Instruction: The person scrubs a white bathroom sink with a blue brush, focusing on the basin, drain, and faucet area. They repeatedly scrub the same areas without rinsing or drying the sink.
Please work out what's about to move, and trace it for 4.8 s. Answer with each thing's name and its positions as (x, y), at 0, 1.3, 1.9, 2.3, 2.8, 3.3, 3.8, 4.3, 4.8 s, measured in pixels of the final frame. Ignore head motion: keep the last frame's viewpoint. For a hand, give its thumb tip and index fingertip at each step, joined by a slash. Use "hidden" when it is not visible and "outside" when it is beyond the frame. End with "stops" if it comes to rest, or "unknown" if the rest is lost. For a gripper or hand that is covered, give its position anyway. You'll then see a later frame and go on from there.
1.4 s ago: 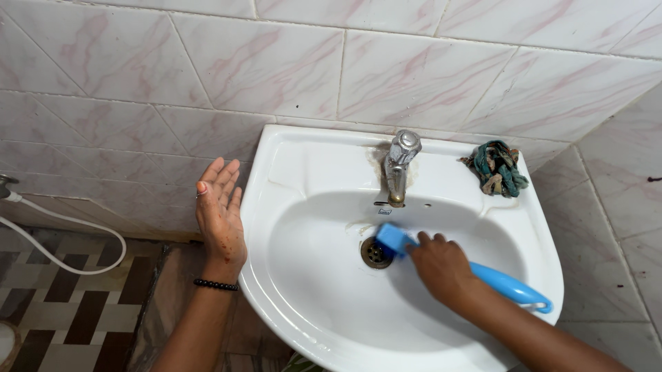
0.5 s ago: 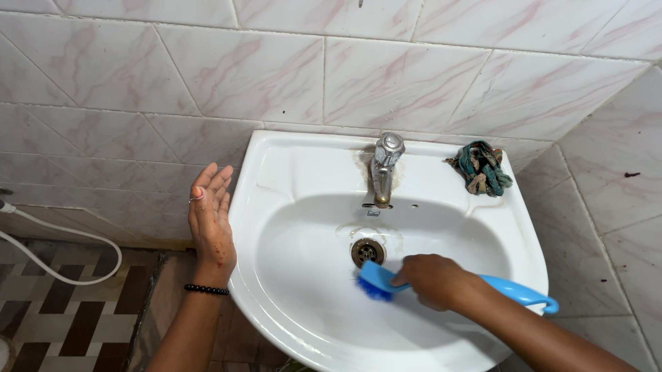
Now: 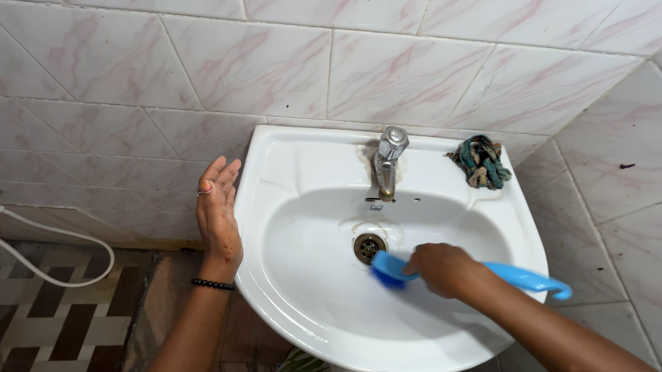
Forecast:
blue long-handled scrub brush: (471, 272) (503, 265) (389, 276) (419, 278) (371, 287) (501, 286) (386, 291) (513, 295) (542, 282)
left hand: (203, 181)/(221, 157) (211, 181)/(228, 157) (236, 188)/(258, 171) (251, 193)/(265, 174) (250, 193)/(264, 173) (253, 193)/(267, 174) (253, 194)/(267, 174) (255, 194)/(268, 172) (272, 193)/(275, 175)
right hand: (431, 273)/(405, 273) (461, 295)/(434, 297) (369, 296)/(340, 290) (398, 301)/(368, 299) (362, 304)/(330, 295) (466, 312)/(435, 311) (374, 309)/(342, 299) (481, 324)/(449, 322) (520, 306)/(488, 305)

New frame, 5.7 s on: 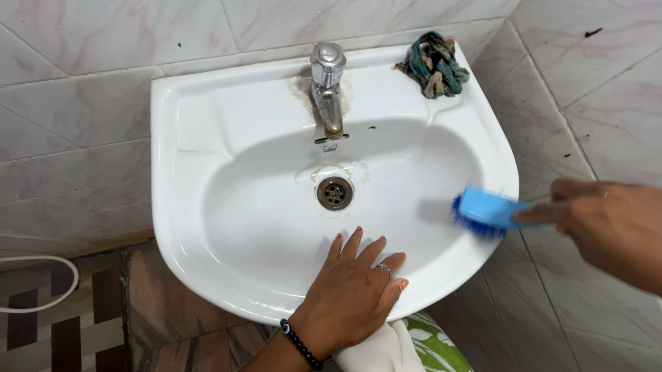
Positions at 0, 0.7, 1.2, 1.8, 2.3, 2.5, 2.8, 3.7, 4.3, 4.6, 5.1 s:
blue long-handled scrub brush: (559, 218) (561, 197) (468, 222) (384, 226) (433, 197) (401, 204) (369, 226) (374, 208) (332, 227) (401, 202) (335, 219)
left hand: (399, 284)/(395, 258) (400, 285)/(387, 253) (397, 279)/(376, 252) (299, 259)/(284, 228) (300, 258)/(284, 234) (301, 255)/(287, 232) (301, 247)/(288, 227) (301, 247)/(288, 228) (299, 247)/(286, 226) (295, 246)/(284, 225) (258, 244)/(248, 215)
right hand: (559, 220)/(516, 212) (526, 198)/(481, 184) (426, 218)/(392, 212) (357, 225)/(328, 217) (410, 199)/(377, 186) (374, 209)/(343, 200) (345, 233)/(320, 226) (350, 212)/(317, 203) (320, 234)/(291, 230) (369, 219)/(345, 221) (306, 230)/(278, 225)

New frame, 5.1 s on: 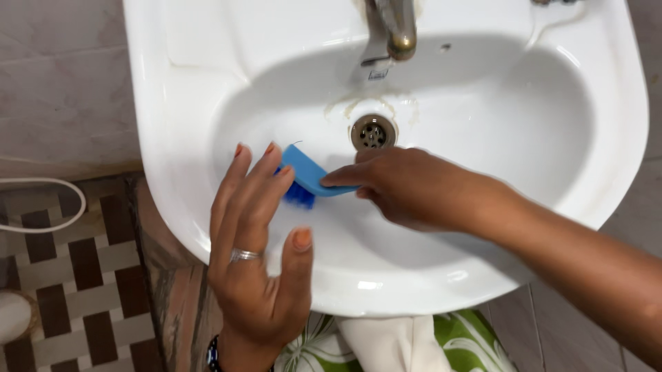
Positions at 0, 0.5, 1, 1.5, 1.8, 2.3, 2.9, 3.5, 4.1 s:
blue long-handled scrub brush: (403, 184) (480, 190) (447, 190) (465, 185) (499, 192) (394, 189) (329, 187) (332, 148) (337, 82)
left hand: (307, 225)/(290, 173) (245, 213)/(235, 161) (248, 207)/(216, 154) (243, 205)/(217, 156) (239, 208)/(215, 159) (224, 214)/(215, 163) (158, 258)/(131, 179) (142, 265)/(132, 179) (146, 268)/(141, 181)
right hand: (362, 195)/(322, 184) (416, 214)/(379, 212) (394, 215)/(362, 211) (408, 212)/(376, 209) (428, 215)/(394, 215) (354, 207)/(316, 195) (316, 202)/(249, 187) (294, 171)/(218, 142) (296, 93)/(241, 58)

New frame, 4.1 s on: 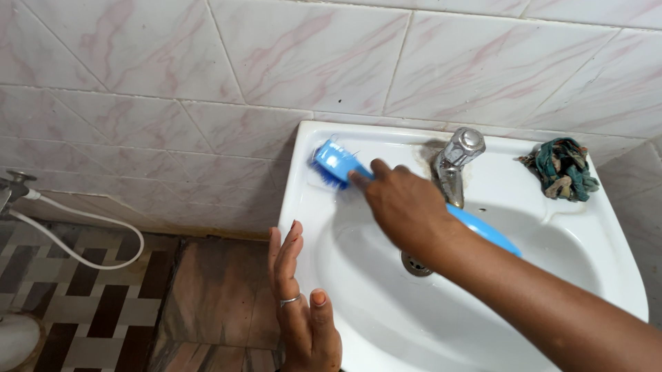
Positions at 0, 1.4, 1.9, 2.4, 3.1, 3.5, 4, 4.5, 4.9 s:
blue long-handled scrub brush: (416, 202) (403, 243) (398, 274) (416, 271) (402, 291) (399, 284) (441, 300) (565, 274) (445, 279)
left hand: (315, 293)/(298, 237) (312, 302)/(275, 247) (311, 296)/(281, 241) (314, 290)/(288, 236) (317, 287)/(292, 235) (316, 288)/(291, 235) (315, 285)/(291, 233) (318, 285)/(296, 232) (358, 264)/(338, 231)
right hand: (387, 202)/(355, 171) (381, 250)/(329, 234) (374, 285)/(343, 268) (394, 276)/(369, 261) (372, 274)/(352, 257) (365, 269)/(351, 253) (420, 318)/(382, 301) (517, 288)/(488, 289) (436, 279)/(406, 257)

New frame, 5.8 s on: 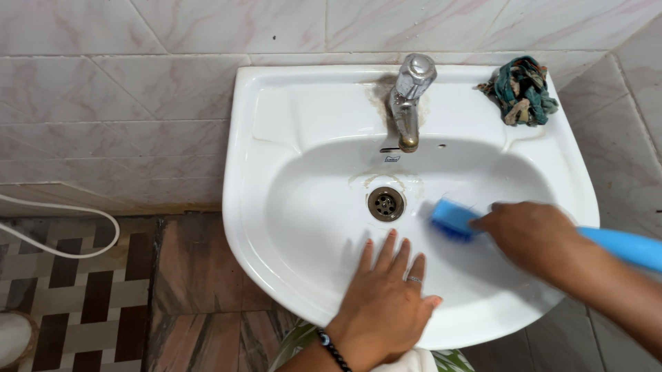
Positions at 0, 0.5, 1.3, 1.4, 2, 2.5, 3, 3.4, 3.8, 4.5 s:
blue long-handled scrub brush: (546, 234) (543, 248) (409, 207) (410, 195) (442, 194) (444, 205) (539, 208) (474, 205) (443, 207) (481, 215)
left hand: (433, 298)/(412, 256) (442, 309)/(411, 268) (440, 309)/(408, 265) (439, 310)/(408, 265) (438, 310)/(411, 264) (439, 312)/(413, 266) (438, 310)/(414, 264) (441, 309)/(413, 259) (440, 311)/(414, 261) (441, 305)/(416, 257)
right hand: (496, 232)/(465, 225) (494, 242)/(463, 234) (390, 218)/(363, 192) (385, 208)/(358, 188) (404, 200)/(372, 178) (409, 207)/(377, 185) (493, 196)/(456, 167) (440, 197)/(405, 171) (409, 204)/(380, 183) (439, 213)/(413, 192)

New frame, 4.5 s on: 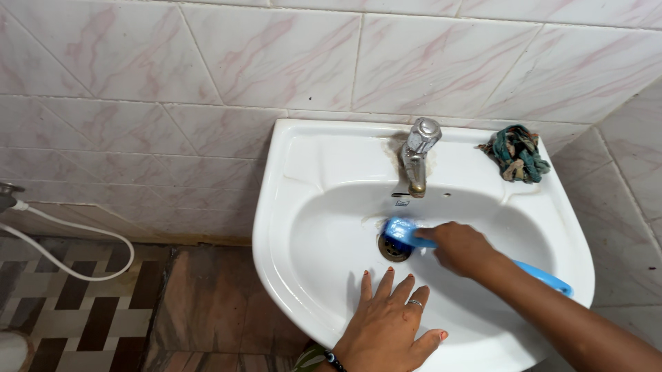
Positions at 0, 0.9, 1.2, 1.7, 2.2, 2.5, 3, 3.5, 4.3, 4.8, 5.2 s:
blue long-handled scrub brush: (478, 257) (549, 246) (531, 255) (577, 275) (583, 249) (605, 284) (597, 237) (550, 225) (529, 251) (531, 249) (475, 239)
right hand: (439, 253)/(415, 231) (490, 249)/(479, 240) (480, 254)/(462, 231) (549, 273)/(513, 265) (558, 254)/(525, 237) (616, 304)/(592, 278) (579, 244)/(557, 221) (496, 207)/(473, 191) (494, 233)/(464, 208) (494, 240)/(455, 214) (437, 235)/(411, 215)

